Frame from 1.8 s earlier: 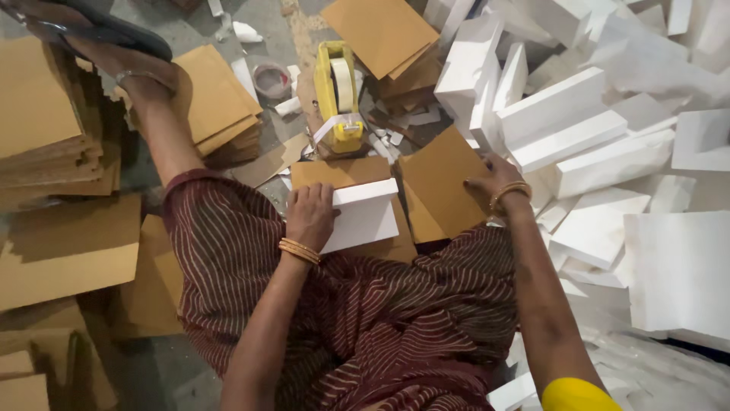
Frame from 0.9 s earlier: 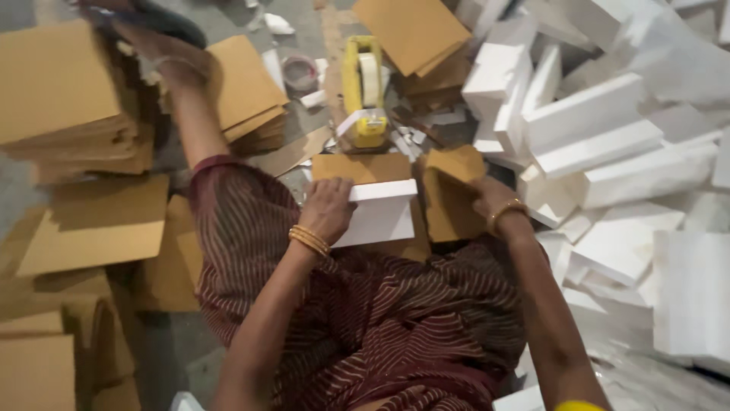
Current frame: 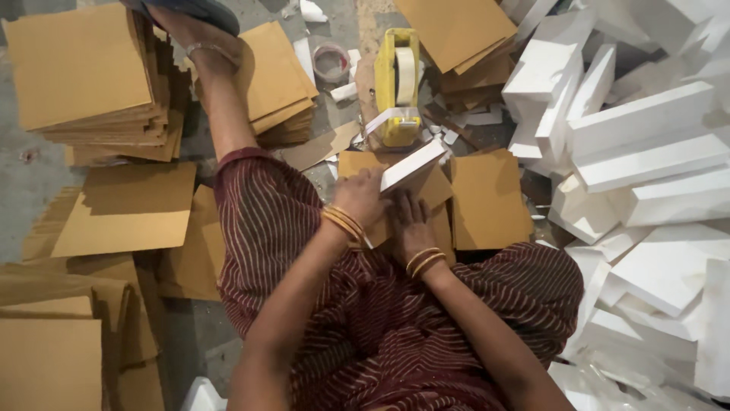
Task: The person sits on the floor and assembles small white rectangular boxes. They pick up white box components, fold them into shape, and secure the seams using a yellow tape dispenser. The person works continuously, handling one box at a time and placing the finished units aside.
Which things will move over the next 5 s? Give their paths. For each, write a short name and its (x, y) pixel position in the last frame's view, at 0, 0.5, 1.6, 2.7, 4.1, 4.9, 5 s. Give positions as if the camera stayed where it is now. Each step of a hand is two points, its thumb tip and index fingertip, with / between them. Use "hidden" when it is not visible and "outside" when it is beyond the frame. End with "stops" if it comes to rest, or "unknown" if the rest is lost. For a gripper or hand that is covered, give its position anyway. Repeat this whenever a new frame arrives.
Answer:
white L-shaped foam piece: (401, 171) (396, 178) (390, 183) (393, 174) (390, 174) (421, 180) (423, 182)
brown cardboard inner liner sheet: (413, 200) (406, 209) (399, 213) (408, 207) (406, 205) (418, 212) (418, 214)
left hand: (387, 203)/(376, 175) (377, 184)/(379, 169) (397, 197)/(384, 172) (404, 183)/(399, 166) (397, 182)/(402, 164) (389, 192)/(386, 170) (388, 192)/(388, 169)
right hand: (392, 237)/(391, 202) (349, 257)/(344, 235) (438, 172)/(422, 174) (431, 191)/(429, 193) (435, 159)/(435, 157) (500, 180)/(477, 160) (478, 150)/(467, 135)

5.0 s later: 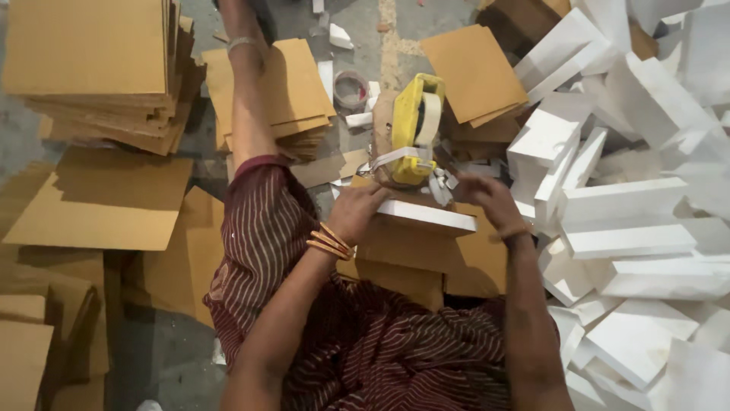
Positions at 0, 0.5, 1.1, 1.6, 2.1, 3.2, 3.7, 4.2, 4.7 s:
white L-shaped foam piece: (420, 213) (442, 214) (440, 210) (425, 205) (431, 209) (415, 211) (408, 208) (420, 200) (373, 182)
brown cardboard inner liner sheet: (411, 243) (405, 242) (442, 239) (425, 230) (419, 239) (402, 240) (404, 240) (400, 231) (386, 213)
left hand: (384, 218)/(389, 195) (397, 212)/(403, 197) (395, 211)/(403, 189) (401, 214)/(383, 196) (374, 215)/(384, 186) (360, 213)/(369, 197) (361, 212)/(371, 195) (377, 206)/(359, 181) (369, 189)/(372, 177)
right hand: (470, 193)/(461, 178) (410, 215)/(407, 214) (405, 226)/(402, 225) (388, 225)/(385, 223) (410, 181)/(407, 181) (390, 196)/(395, 193) (400, 198)/(407, 179) (427, 216)/(428, 186) (366, 235)/(373, 218)

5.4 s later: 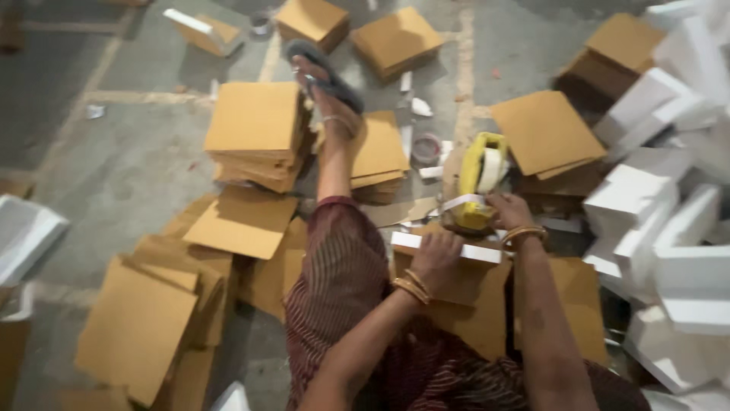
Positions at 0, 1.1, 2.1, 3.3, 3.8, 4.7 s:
white L-shaped foam piece: (451, 248) (458, 241) (463, 249) (493, 265) (524, 256) (519, 258)
brown cardboard inner liner sheet: (456, 280) (458, 272) (462, 282) (480, 291) (517, 284) (499, 285)
left hand: (454, 257)/(457, 239) (455, 247)/(460, 237) (459, 254)/(468, 239) (447, 262)/(459, 244) (470, 252)/(482, 230) (465, 259)/(470, 234)
right hand: (490, 197)/(487, 201) (497, 266)/(502, 266) (491, 241)/(488, 242) (513, 215)/(509, 214) (481, 273)/(479, 271) (487, 231)/(493, 243)

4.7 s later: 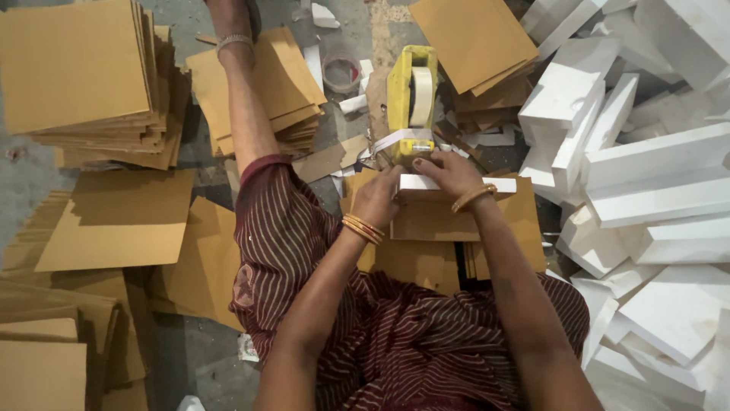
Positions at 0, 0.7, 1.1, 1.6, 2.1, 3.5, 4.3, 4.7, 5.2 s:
white L-shaped foam piece: (454, 185) (449, 196) (449, 205) (338, 191) (431, 244) hidden hidden hidden hidden
brown cardboard inner liner sheet: (439, 217) (437, 226) (435, 235) (336, 226) hidden hidden hidden hidden hidden
brown cardboard outer cover sheet: hidden hidden hidden (336, 173) (442, 227) hidden hidden hidden hidden
white L-shaped foam piece: (567, 137) (567, 137) (567, 137) (567, 137) (567, 137) (626, 152) (406, 250) (402, 254) (442, 200)
brown cardboard outer cover sheet: hidden hidden hidden hidden (397, 187) (410, 210) (408, 196) (407, 210) (442, 169)
left hand: (401, 198)/(402, 171) (399, 201)/(400, 178) (397, 209)/(407, 182) (279, 209)/(277, 180) (383, 229)/(388, 210) (392, 202)/(393, 171) (395, 167)/(395, 152) (394, 210)/(387, 200) (433, 185)/(438, 168)
right hand: (419, 164)/(424, 173) (437, 185)/(449, 173) (446, 220)/(446, 194) (509, 166)/(512, 153) (390, 223)/(386, 192) (680, 218)/(706, 188) (446, 245)/(449, 221) (447, 247)/(442, 223) (464, 195)/(493, 165)

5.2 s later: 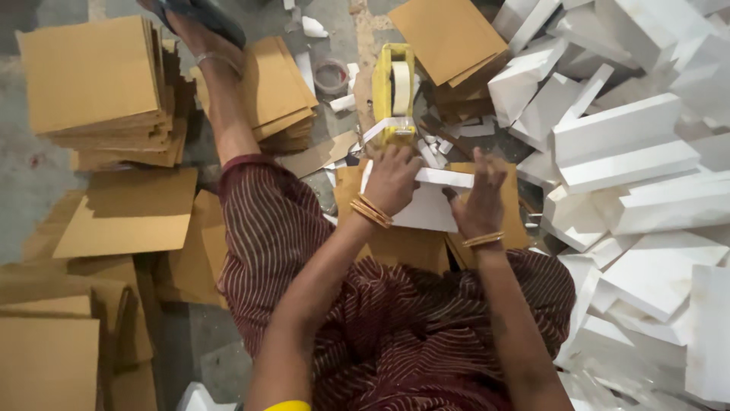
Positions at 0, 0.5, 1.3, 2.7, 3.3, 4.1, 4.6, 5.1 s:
white L-shaped foam piece: (420, 194) (407, 189) (385, 188) (380, 186) (381, 186) (388, 195) (390, 188) (401, 163)
brown cardboard outer cover sheet: (424, 168) (410, 160) hidden hidden hidden hidden hidden hidden
brown cardboard inner liner sheet: (496, 208) (496, 208) (496, 208) (487, 203) (466, 196) (468, 206) (431, 214) (376, 201)
left hand: (417, 183)/(420, 166) (390, 179)/(374, 154) (393, 184)/(381, 164) (390, 179)/(373, 163) (387, 179)/(373, 162) (384, 185)/(376, 165) (391, 180)/(385, 163) (405, 164)/(392, 161)
right hand: (446, 192)/(470, 161) (429, 184)/(452, 153) (439, 121)/(431, 120) (513, 184)/(521, 170) (473, 217)/(467, 197) (485, 220)/(474, 197) (452, 228)/(458, 195) (385, 226)/(386, 190)

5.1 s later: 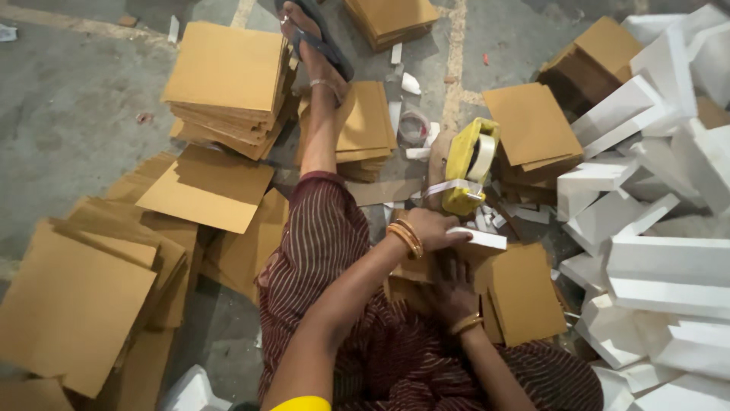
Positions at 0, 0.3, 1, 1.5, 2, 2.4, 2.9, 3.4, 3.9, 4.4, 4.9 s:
white L-shaped foam piece: (462, 236) (458, 233) (453, 235) (441, 230) (442, 234) (445, 231) (448, 237) (448, 240) (450, 244) (454, 252) (468, 242)
left hand: (466, 239)/(452, 231) (453, 246)/(448, 223) (446, 250)/(445, 224) (431, 237)/(436, 225) (432, 237)/(437, 228) (435, 236)/(439, 227) (438, 240)/(443, 231) (433, 244)/(444, 235) (442, 244)/(449, 234) (422, 247)/(430, 232) (440, 246)/(445, 227)
right hand: (423, 288)/(436, 255) (409, 280)/(427, 250) (462, 251)/(503, 233) (479, 251)/(486, 244) (482, 194)/(478, 196) (469, 259)/(467, 261) (493, 267)/(489, 250) (472, 233)/(467, 231) (490, 257)/(492, 252) (495, 266)/(490, 255) (485, 223)/(482, 221)

